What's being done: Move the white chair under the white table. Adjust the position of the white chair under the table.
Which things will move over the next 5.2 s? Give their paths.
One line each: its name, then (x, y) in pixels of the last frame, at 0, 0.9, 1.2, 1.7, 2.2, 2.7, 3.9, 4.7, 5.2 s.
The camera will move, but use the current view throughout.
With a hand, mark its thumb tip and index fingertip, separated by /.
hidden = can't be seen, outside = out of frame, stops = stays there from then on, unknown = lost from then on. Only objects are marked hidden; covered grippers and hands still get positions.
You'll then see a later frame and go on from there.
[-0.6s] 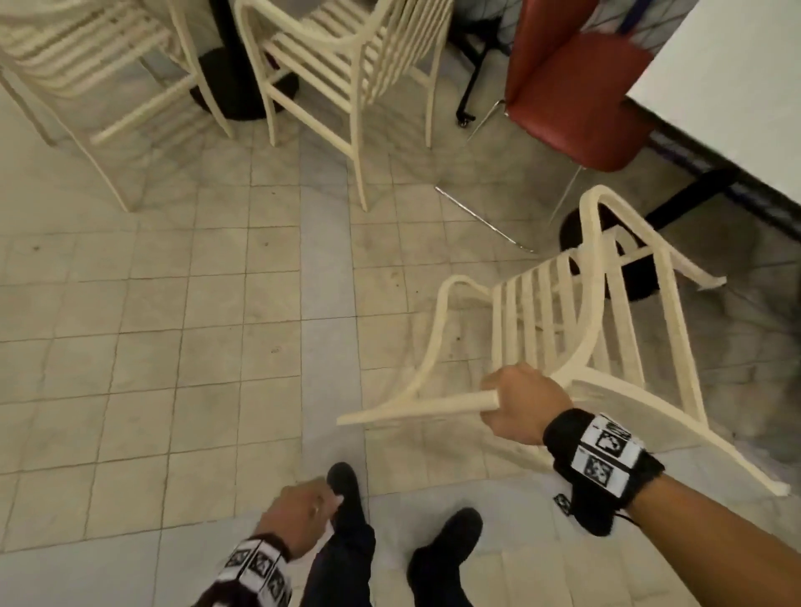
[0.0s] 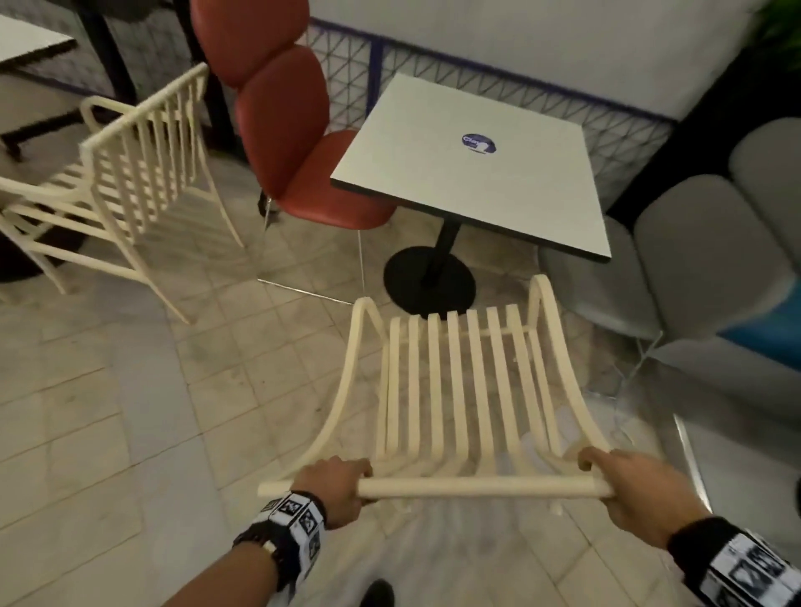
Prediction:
white slatted armchair: (453, 407) (451, 430) (448, 428) (450, 386) (441, 298) (437, 288) (451, 260) (452, 270) (450, 261)
left hand: (375, 497)/(370, 481) (370, 509)/(353, 480) (312, 437)/(280, 442) (306, 396)/(300, 410) (338, 299)/(333, 307) (368, 314)/(339, 314) (378, 271)/(360, 263) (367, 285)/(356, 281) (369, 269)/(360, 261)
right hand: (597, 500)/(577, 472) (540, 584)/(542, 540) (575, 567)/(583, 595) (582, 498)/(580, 508) (562, 377)/(558, 387) (547, 374)/(550, 386) (524, 319)/(542, 323) (538, 336)/(550, 339) (535, 322)/(546, 324)

